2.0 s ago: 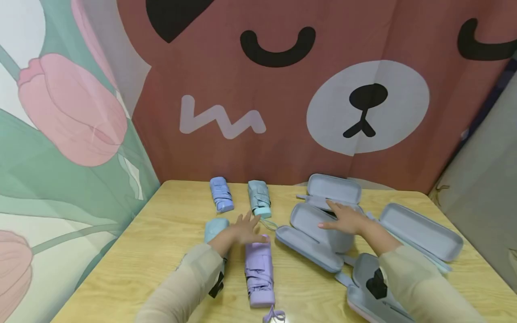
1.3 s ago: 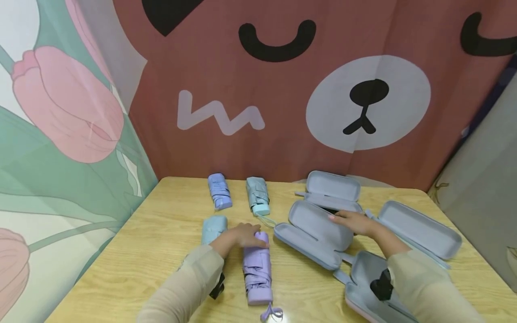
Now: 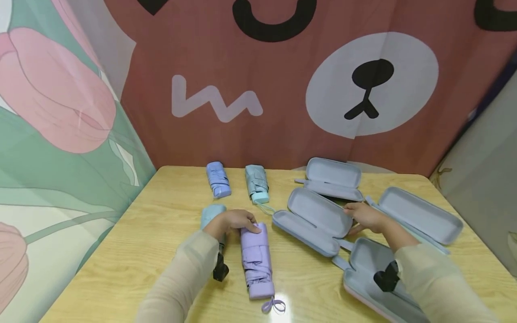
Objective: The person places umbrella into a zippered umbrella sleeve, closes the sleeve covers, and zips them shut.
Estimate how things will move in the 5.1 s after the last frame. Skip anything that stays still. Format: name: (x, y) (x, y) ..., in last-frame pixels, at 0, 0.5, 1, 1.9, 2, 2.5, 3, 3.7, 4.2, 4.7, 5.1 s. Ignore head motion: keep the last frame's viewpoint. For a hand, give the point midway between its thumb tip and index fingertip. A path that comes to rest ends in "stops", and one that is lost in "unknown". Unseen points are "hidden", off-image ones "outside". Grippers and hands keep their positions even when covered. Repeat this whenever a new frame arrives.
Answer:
purple folded umbrella: (257, 261) (260, 259) (263, 249) (271, 228) (272, 227) (276, 220) (279, 218) (286, 221) (291, 223) (292, 223) (295, 224)
left hand: (261, 232) (258, 227) (255, 220) (256, 206) (256, 206) (258, 202) (260, 202) (268, 204) (273, 206) (275, 206) (278, 206)

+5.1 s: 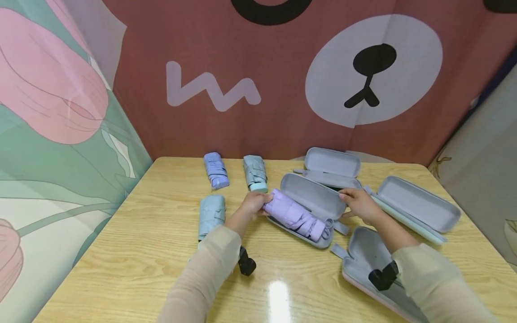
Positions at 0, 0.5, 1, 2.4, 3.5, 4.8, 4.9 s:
left hand: (276, 197) (279, 200) (279, 201) (276, 207) (277, 201) (276, 185) (276, 187)
right hand: (341, 195) (341, 192) (339, 192) (335, 195) (332, 200) (330, 204) (330, 204)

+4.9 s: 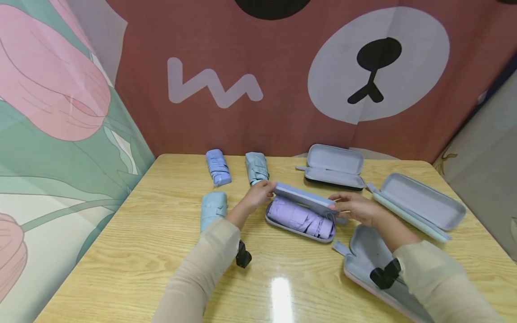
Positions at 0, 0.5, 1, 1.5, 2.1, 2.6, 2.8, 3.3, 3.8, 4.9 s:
blue zippered umbrella case: (303, 212) (303, 213) (302, 215) (302, 217) (301, 218) (301, 218) (300, 218) (298, 219) (296, 227) (295, 231)
left hand: (278, 184) (278, 189) (275, 195) (275, 197) (275, 201) (275, 204) (275, 204) (278, 200) (286, 208) (300, 213)
right hand: (332, 201) (331, 203) (328, 207) (326, 210) (323, 214) (321, 216) (320, 217) (318, 218) (314, 219) (313, 220)

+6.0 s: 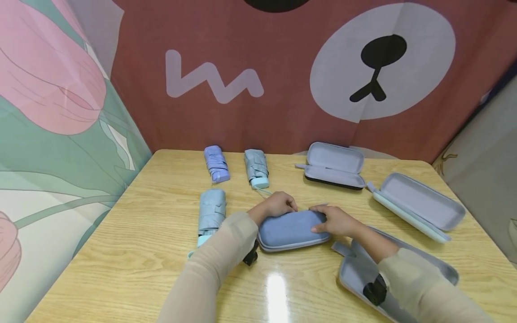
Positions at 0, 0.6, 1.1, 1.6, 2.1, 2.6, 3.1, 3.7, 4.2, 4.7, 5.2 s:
blue zippered umbrella case: (295, 231) (294, 230) (295, 230) (294, 226) (294, 223) (295, 223) (294, 222) (295, 217) (297, 216) stops
left hand: (298, 212) (288, 213) (271, 216) (265, 212) (269, 205) (270, 204) (265, 203) (262, 205) (265, 212) (273, 210) (274, 202)
right hand: (312, 219) (312, 218) (312, 218) (312, 217) (304, 219) (298, 224) (298, 222) (299, 215) (301, 214) (303, 214) (308, 219)

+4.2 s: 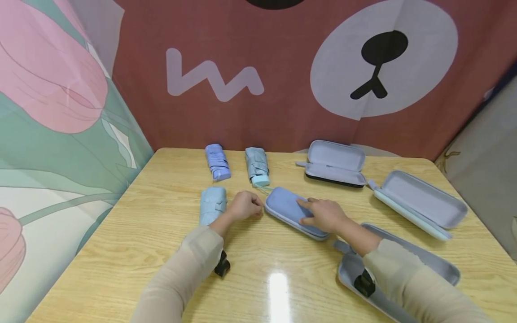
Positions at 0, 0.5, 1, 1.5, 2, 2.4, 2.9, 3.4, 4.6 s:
left hand: (265, 210) (273, 208) (274, 200) (278, 194) (279, 196) (279, 201) (275, 210) (274, 205) (266, 214)
right hand: (301, 212) (303, 212) (308, 217) (309, 223) (302, 227) (295, 228) (292, 226) (293, 220) (291, 215)

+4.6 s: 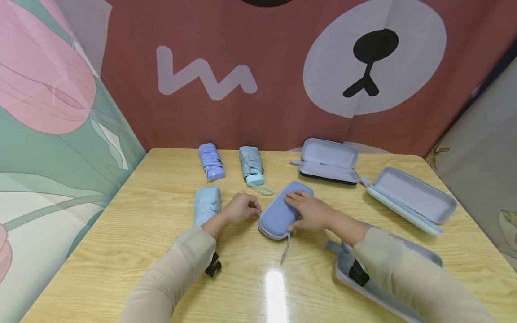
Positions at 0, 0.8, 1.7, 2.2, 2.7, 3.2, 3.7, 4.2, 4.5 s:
blue zippered umbrella case: (286, 211) (288, 217) (292, 220) (289, 223) (287, 224) (286, 232) stops
left hand: (261, 213) (264, 209) (256, 224) (252, 235) (256, 241) (257, 250) (252, 232) (260, 199) (259, 185)
right hand: (286, 213) (295, 213) (298, 217) (292, 223) (290, 225) (290, 235) (298, 219) (309, 183) (322, 167)

